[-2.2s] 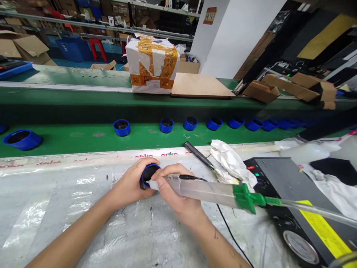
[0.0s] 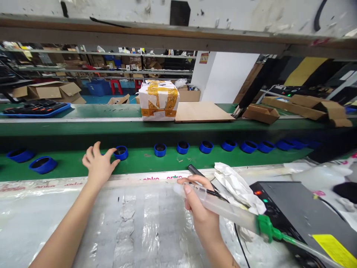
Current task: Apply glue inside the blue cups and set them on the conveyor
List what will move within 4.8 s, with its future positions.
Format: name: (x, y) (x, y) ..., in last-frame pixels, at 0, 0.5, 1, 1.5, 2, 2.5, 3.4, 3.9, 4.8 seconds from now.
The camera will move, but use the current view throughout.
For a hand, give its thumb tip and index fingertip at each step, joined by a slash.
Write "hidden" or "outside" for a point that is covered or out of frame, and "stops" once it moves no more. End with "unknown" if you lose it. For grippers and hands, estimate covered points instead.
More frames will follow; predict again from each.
glue syringe with green cap: (223, 208) (221, 209) (200, 214) (209, 216) (211, 223) (206, 222) (197, 214) (203, 209) (215, 193)
blue cup: (120, 153) (149, 194) (151, 197) (152, 197) (152, 198) (149, 199) (148, 200) (151, 201) (112, 159)
left hand: (117, 156)/(115, 151) (156, 204)/(154, 182) (160, 207)/(158, 182) (158, 206)/(158, 181) (158, 207)/(159, 182) (159, 209)/(160, 182) (158, 210)/(161, 184) (158, 210)/(162, 185) (124, 160)/(122, 149)
right hand: (187, 184)/(188, 181) (184, 187)/(187, 182) (168, 194)/(170, 192) (172, 194)/(174, 193) (172, 199)/(171, 202) (165, 206)/(165, 208) (159, 197)/(160, 196) (166, 189)/(168, 190) (188, 176)/(191, 176)

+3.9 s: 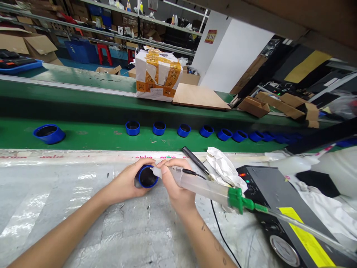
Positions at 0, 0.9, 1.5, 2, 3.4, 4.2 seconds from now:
glue syringe with green cap: (200, 186) (210, 172) (211, 176) (202, 188) (207, 192) (201, 191)
blue cup: (147, 176) (101, 128) (59, 129) stops
blue cup: (133, 128) (133, 128) (148, 167) (147, 169) stops
left hand: (150, 186)/(155, 163) (114, 135)/(111, 123) (148, 170)/(151, 159) (152, 179)/(156, 160) stops
right hand: (162, 166)/(164, 167) (186, 155)/(187, 156) (187, 160)/(187, 159) (169, 167)/(171, 165) (170, 171)/(169, 173) (162, 176)/(163, 177)

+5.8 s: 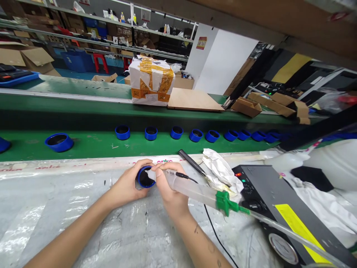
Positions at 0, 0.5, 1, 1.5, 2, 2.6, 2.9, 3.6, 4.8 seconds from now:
glue syringe with green cap: (191, 189) (197, 187) (208, 188) (214, 192) (193, 187) (194, 190) (196, 190) (198, 195) (191, 192)
blue cup: (146, 177) (146, 177) (95, 136) (37, 139) stops
blue cup: (122, 132) (122, 132) (122, 132) (134, 150) (146, 174) (145, 174) (146, 174) (146, 175) (142, 175)
left hand: (149, 186)/(153, 162) (147, 186)/(153, 164) (106, 135)/(89, 126) (136, 158)/(135, 159) (144, 183)/(149, 165) (142, 184)/(150, 164) (142, 184)/(150, 165) (143, 183)/(150, 165) (145, 185)/(151, 167)
right hand: (157, 171)/(158, 170) (164, 167)/(165, 167) (177, 164)/(180, 161) (178, 166)/(179, 164) (160, 169)/(163, 166) (161, 170)/(162, 169) (162, 169)/(164, 168) (164, 175)/(165, 176) (153, 181)/(154, 180)

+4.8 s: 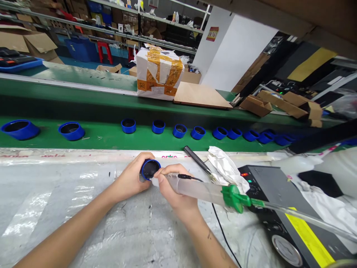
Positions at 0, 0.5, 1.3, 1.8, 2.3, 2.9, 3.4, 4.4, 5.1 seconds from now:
glue syringe with green cap: (198, 189) (193, 188) (198, 186) (204, 185) (213, 186) (217, 187) (200, 184) (204, 190) (202, 192)
blue cup: (150, 170) (148, 170) (150, 171) (152, 171) (91, 131) (77, 129) stops
blue cup: (128, 126) (128, 126) (128, 126) (128, 126) (128, 126) (144, 164) (149, 172) (149, 170) (148, 169)
left hand: (149, 179)/(155, 161) (152, 179)/(155, 161) (151, 179)/(157, 162) (148, 179)/(156, 161) (109, 135)/(107, 127) (144, 170)/(147, 159) (152, 182)/(154, 160) (149, 177)/(152, 158) (150, 178)/(153, 159)
right hand: (158, 176)/(159, 175) (156, 173)/(156, 173) (159, 166)/(161, 166) (169, 162)/(170, 162) (183, 159)/(187, 157) (182, 163)/(184, 162) (167, 165)/(169, 163) (169, 168)/(169, 166) (165, 174)/(165, 174)

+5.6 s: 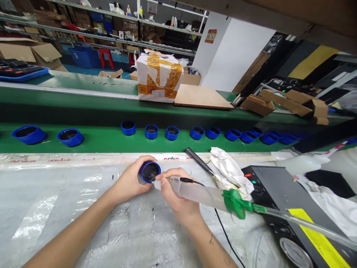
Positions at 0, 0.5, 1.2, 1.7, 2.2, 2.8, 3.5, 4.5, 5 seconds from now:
glue syringe with green cap: (200, 193) (197, 190) (197, 187) (205, 186) (212, 190) (215, 193) (208, 191) (210, 192) (210, 195)
blue cup: (150, 172) (149, 172) (150, 174) (151, 173) (143, 162) (84, 137) stops
blue cup: (128, 128) (128, 128) (128, 128) (128, 128) (128, 128) (114, 124) (155, 177) stops
left hand: (151, 182)/(156, 162) (151, 184)/(157, 163) (153, 183)/(158, 163) (151, 182)/(158, 162) (146, 168)/(144, 147) (119, 130)/(119, 134) (149, 184)/(157, 166) stops
right hand: (161, 178)/(160, 179) (159, 176)/(158, 175) (159, 171)/(160, 169) (167, 166)/(168, 165) (174, 166)/(179, 156) (181, 168)/(182, 160) (171, 169)/(172, 167) (173, 171)/(174, 171) (171, 176)/(173, 176)

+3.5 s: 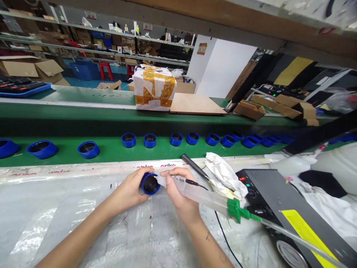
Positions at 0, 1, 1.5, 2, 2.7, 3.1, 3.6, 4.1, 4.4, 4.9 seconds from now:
glue syringe with green cap: (201, 196) (203, 197) (203, 199) (197, 197) (190, 196) (190, 193) (197, 192) (192, 197) (189, 197) (207, 183)
blue cup: (150, 184) (150, 183) (150, 184) (149, 184) (148, 184) (147, 184) (149, 185) (147, 184) (148, 184) (99, 150)
left hand: (147, 192)/(154, 173) (146, 192)/(153, 172) (147, 191)/(154, 173) (149, 192)/(154, 174) (147, 192)/(154, 174) (150, 192)/(155, 175) (148, 192)/(155, 174) (150, 192)/(155, 174) (148, 193)/(154, 175) (107, 156)/(97, 146)
right hand: (166, 176)/(167, 174) (168, 178)/(169, 177) (167, 183)/(168, 183) (162, 187)/(162, 189) (156, 185)/(156, 185) (155, 181)/(155, 180) (164, 175)/(165, 174) (155, 182)/(156, 179) (154, 186)/(154, 186) (177, 171)/(180, 167)

